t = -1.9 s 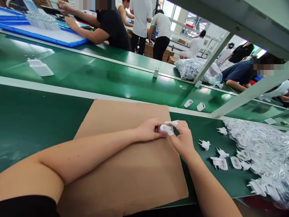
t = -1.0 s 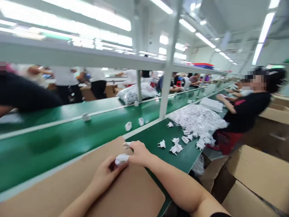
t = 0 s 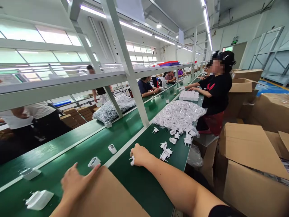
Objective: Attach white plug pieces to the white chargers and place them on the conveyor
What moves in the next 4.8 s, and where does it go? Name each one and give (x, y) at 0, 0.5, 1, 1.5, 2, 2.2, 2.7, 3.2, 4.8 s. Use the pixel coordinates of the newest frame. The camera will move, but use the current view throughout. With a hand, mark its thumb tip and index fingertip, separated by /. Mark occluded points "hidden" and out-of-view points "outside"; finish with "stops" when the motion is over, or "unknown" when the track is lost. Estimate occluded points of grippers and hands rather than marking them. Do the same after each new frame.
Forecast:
white charger: (94, 162) (93, 170) (83, 208) outside outside outside outside outside hidden
white charger: (112, 148) (112, 148) (112, 148) (112, 148) (112, 148) (112, 148) (112, 148) (112, 148) outside
white plug piece: (132, 160) (123, 155) (99, 184) (93, 192) (90, 200) (94, 198) (95, 198) (96, 196) hidden
right hand: (135, 164)/(131, 158) (118, 154)/(122, 155) (96, 187)/(105, 172) (93, 193)/(98, 181) (100, 191)/(97, 191) (103, 190)/(100, 191) (108, 185)/(101, 192) (109, 184)/(103, 191) (117, 176)/(110, 173)

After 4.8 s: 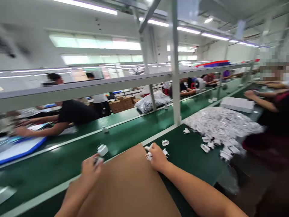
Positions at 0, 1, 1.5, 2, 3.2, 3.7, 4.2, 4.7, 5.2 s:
white charger: (98, 161) (124, 168) (119, 172) (119, 172) (110, 150) (23, 195) stops
white charger: hidden (154, 132) (154, 132) (154, 132) (154, 132) (154, 132) (152, 135) (136, 164) (130, 164)
white plug piece: (149, 156) (142, 157) (136, 164) (137, 163) hidden hidden hidden hidden hidden
white plug piece: (166, 153) (166, 153) (166, 153) (166, 153) (162, 147) (150, 159) (153, 156) (146, 152) (137, 161)
left hand: (103, 160)/(104, 158) (141, 169)/(141, 163) (142, 169)/(140, 167) (142, 169)/(139, 168) (115, 150)/(112, 151) (139, 140)/(135, 129) (148, 136)/(147, 133) (147, 166)/(143, 154) (146, 165)/(143, 164)
right hand: (150, 157)/(145, 152) (138, 159)/(141, 155) (139, 163)/(135, 162) (140, 161)/(136, 163) (164, 148)/(161, 145) (146, 166)/(146, 157) (150, 158)/(146, 150) (145, 150)/(146, 149) (141, 159)/(139, 156)

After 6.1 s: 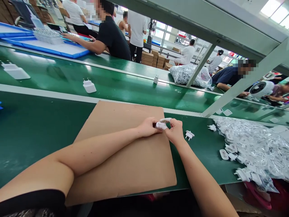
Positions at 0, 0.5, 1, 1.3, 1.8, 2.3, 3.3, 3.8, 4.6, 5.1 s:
white charger: (160, 125) (164, 128) (144, 97) (81, 81) stops
left hand: (163, 131)/(160, 129) (160, 125)/(160, 122) (142, 97)/(140, 93) (137, 108)/(129, 93) (94, 154)/(96, 135) (103, 155)/(101, 134) (106, 156)/(99, 132) (140, 133)/(141, 119) (139, 126)/(142, 120) (162, 112)/(161, 105)
right hand: (164, 126)/(161, 122) (164, 123)/(166, 116) (160, 124)/(159, 120) (159, 124)/(158, 121) (161, 125)/(158, 123) (161, 126)/(157, 126) unknown

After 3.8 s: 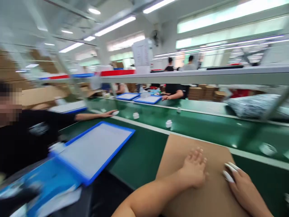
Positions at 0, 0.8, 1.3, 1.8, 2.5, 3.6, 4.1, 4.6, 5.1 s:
white charger: (267, 149) (267, 149) (267, 149) (264, 157) (225, 173) (220, 166) (237, 175) (210, 133) (181, 130)
white charger: outside outside outside outside outside outside outside outside (207, 135)
white plug piece: outside outside outside outside (227, 173) (226, 173) (224, 175) hidden hidden
left hand: (208, 174)/(204, 158) (203, 165)/(204, 158) (227, 154)/(224, 146) (238, 152)/(238, 150) (227, 184)/(222, 178) (225, 181)/(222, 176) (226, 183)/(224, 177) (193, 133)/(192, 132) (202, 138)/(197, 130)
right hand: (227, 175)/(224, 166) (251, 187)/(248, 175) outside outside (234, 179)/(224, 173) (235, 180)/(226, 176) (230, 172)/(226, 163) outside outside

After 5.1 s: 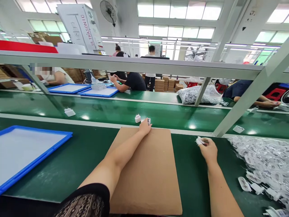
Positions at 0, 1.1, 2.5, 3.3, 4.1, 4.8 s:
white charger: (149, 121) (168, 150) (166, 150) stops
white plug piece: (200, 141) (169, 144) (164, 147) (165, 148) (167, 148) hidden
left hand: (152, 125)/(149, 119) (164, 159)/(163, 143) (165, 153)/(162, 153) (165, 155)/(163, 154) (168, 156)/(166, 151) (167, 155)/(167, 146)
right hand: (198, 141)/(200, 140) (167, 142)/(168, 140) (168, 149)/(164, 151) (169, 150)/(164, 150) (171, 149)/(168, 148) (186, 153)/(195, 146)

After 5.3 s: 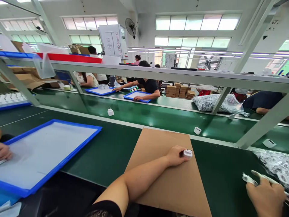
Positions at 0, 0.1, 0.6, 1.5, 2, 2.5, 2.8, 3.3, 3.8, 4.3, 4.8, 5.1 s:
white charger: (187, 154) (188, 153) (198, 155) (141, 120) stops
white charger: (197, 130) (197, 130) (197, 130) (186, 129) (194, 150) (188, 152) (186, 152) (184, 151) (183, 152) (179, 151) (180, 151) (188, 155)
white plug piece: hidden (238, 170) (200, 147) (202, 148) (197, 153) (188, 152) (188, 152) (186, 152) (186, 152) (186, 152) (185, 151) (188, 154)
left hand: (189, 161)/(188, 153) (189, 161)/(188, 153) (187, 160)/(187, 153) (180, 132)/(182, 125) (185, 153)/(184, 148) (188, 159)/(185, 157) stops

